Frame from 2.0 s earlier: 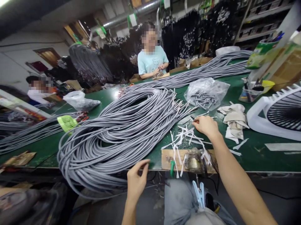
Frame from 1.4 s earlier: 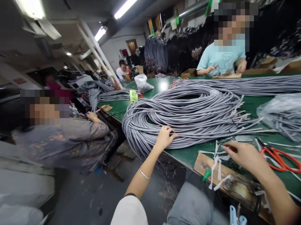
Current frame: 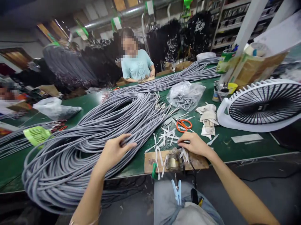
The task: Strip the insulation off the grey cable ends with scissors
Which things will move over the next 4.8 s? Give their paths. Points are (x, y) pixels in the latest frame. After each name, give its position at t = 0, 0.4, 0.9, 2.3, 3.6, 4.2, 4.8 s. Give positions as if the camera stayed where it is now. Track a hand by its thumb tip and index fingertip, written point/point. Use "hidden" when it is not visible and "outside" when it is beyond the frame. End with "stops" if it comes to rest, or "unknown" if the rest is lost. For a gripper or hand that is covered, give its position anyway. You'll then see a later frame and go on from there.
grey cable with stripped end: (134, 139) (175, 121) (165, 118) (166, 124) (165, 126) (161, 124) (165, 126)
left hand: (135, 143)/(132, 136) (177, 123)/(177, 122) (166, 120)/(167, 122) (169, 126)/(170, 122) (168, 125)/(169, 122) (164, 123)/(164, 122) (168, 126)/(169, 124)
right hand: (180, 141)/(178, 143) (171, 132)/(172, 131) (180, 114)/(178, 118) (171, 120)/(172, 120) (172, 122)/(172, 129) stops

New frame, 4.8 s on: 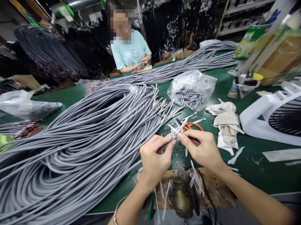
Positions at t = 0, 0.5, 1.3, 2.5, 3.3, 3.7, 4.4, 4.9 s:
grey cable with stripped end: (168, 140) (166, 144) (165, 137) (167, 142) (167, 142) (164, 139) (168, 147) (164, 137)
left hand: (173, 141)/(175, 138) (173, 144)/(175, 143) (170, 138)/(170, 137) (173, 143)/(173, 138) (172, 142)/(172, 141) (169, 142)/(169, 138) (172, 143)/(173, 144) (166, 139)/(168, 137)
right hand: (179, 136)/(179, 142) (179, 141)/(178, 144) (178, 140)/(176, 145) (176, 139)/(175, 146) (176, 143)/(175, 144) (180, 143)/(176, 144) (177, 153)/(173, 153) (179, 141)/(176, 143)

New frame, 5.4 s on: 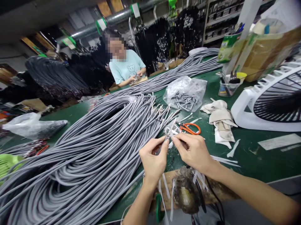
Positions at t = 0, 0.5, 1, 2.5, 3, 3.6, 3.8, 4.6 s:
left hand: (169, 143)/(169, 139) (166, 139)/(168, 138) (169, 143)/(170, 138) (168, 141)/(170, 144) (167, 140)/(169, 143) (167, 140)/(169, 145) (162, 138)/(161, 143) (160, 132)/(160, 142)
right hand: (173, 138)/(175, 145) (175, 141)/(175, 143) (175, 138)/(176, 143) (172, 143)/(173, 150) (171, 143)/(171, 148) (171, 140)/(172, 148) (169, 159)/(168, 163) (168, 138)/(168, 140)

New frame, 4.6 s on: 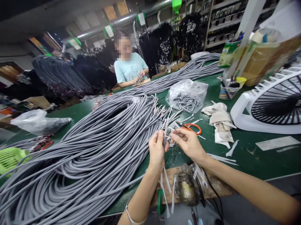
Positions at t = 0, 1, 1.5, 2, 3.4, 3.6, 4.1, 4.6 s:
grey cable with stripped end: (165, 137) (168, 137) (161, 136) (168, 136) (172, 145) (173, 140) (174, 145) (169, 135)
thin dark metal pick: hidden hidden hidden hidden (192, 129) (193, 126) (202, 130) (188, 131)
left hand: (164, 129)/(164, 139) (167, 137)/(165, 133) (163, 136)/(167, 132) (172, 139)/(172, 135) (171, 134)/(171, 143) (177, 138)/(175, 144) (176, 142)/(181, 149) (169, 136)/(173, 138)
right hand: (171, 135)/(171, 137) (175, 141)/(173, 143) (176, 139)/(179, 142) (176, 139)/(179, 148) (175, 134)/(177, 136) (177, 132)/(179, 133) (181, 134)/(183, 135) (180, 131)/(180, 134)

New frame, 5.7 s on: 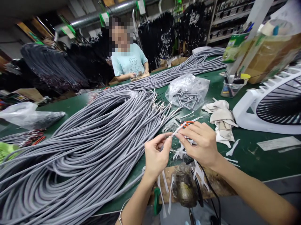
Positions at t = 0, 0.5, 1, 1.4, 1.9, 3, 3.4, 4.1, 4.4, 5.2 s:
grey cable with stripped end: (171, 136) (170, 135) (170, 136) (159, 130) (170, 139) (167, 140) (168, 140) (175, 144) (172, 140) (166, 136)
left hand: (172, 137)/(174, 135) (171, 136)/(173, 136) (172, 137)/(174, 136) (164, 131)/(166, 131) (170, 137)/(169, 129) (168, 142)/(168, 129) (170, 144)/(168, 127) (178, 144)/(173, 151) (175, 140)/(162, 143) (167, 132)/(167, 135)
right hand: (178, 134)/(179, 136) (182, 132)/(182, 132) (180, 132)/(181, 134) (174, 149)/(176, 149) (174, 134)/(173, 136) (179, 135)/(181, 137) (178, 136)/(178, 138) (196, 113)/(196, 120) (180, 135)/(175, 119) (170, 139)/(170, 134)

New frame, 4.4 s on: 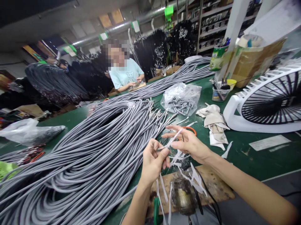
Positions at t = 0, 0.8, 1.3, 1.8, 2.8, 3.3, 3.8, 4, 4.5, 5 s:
grey cable with stripped end: (166, 147) (161, 144) (157, 151) (152, 139) (164, 145) stops
thin dark metal pick: hidden (178, 150) (178, 155) (191, 127) (185, 134) (181, 138) (183, 137) (183, 136) (185, 135) hidden
left hand: (169, 147)/(157, 151) (162, 140)/(162, 142) (150, 135)/(153, 138) (155, 138)/(159, 137) (167, 148)/(171, 145) (163, 147)/(166, 143) (163, 146)/(165, 142) (162, 146)/(165, 142) (167, 147)/(172, 146) (166, 145)/(170, 145)
right hand: (172, 142)/(168, 127) (165, 146)/(165, 141) (166, 149)/(162, 153) (182, 127)/(180, 129) (169, 143)/(175, 150) (170, 137)/(175, 143) (168, 142)/(172, 152) (168, 143)/(173, 154) (175, 135)/(174, 137) (173, 140)/(176, 145)

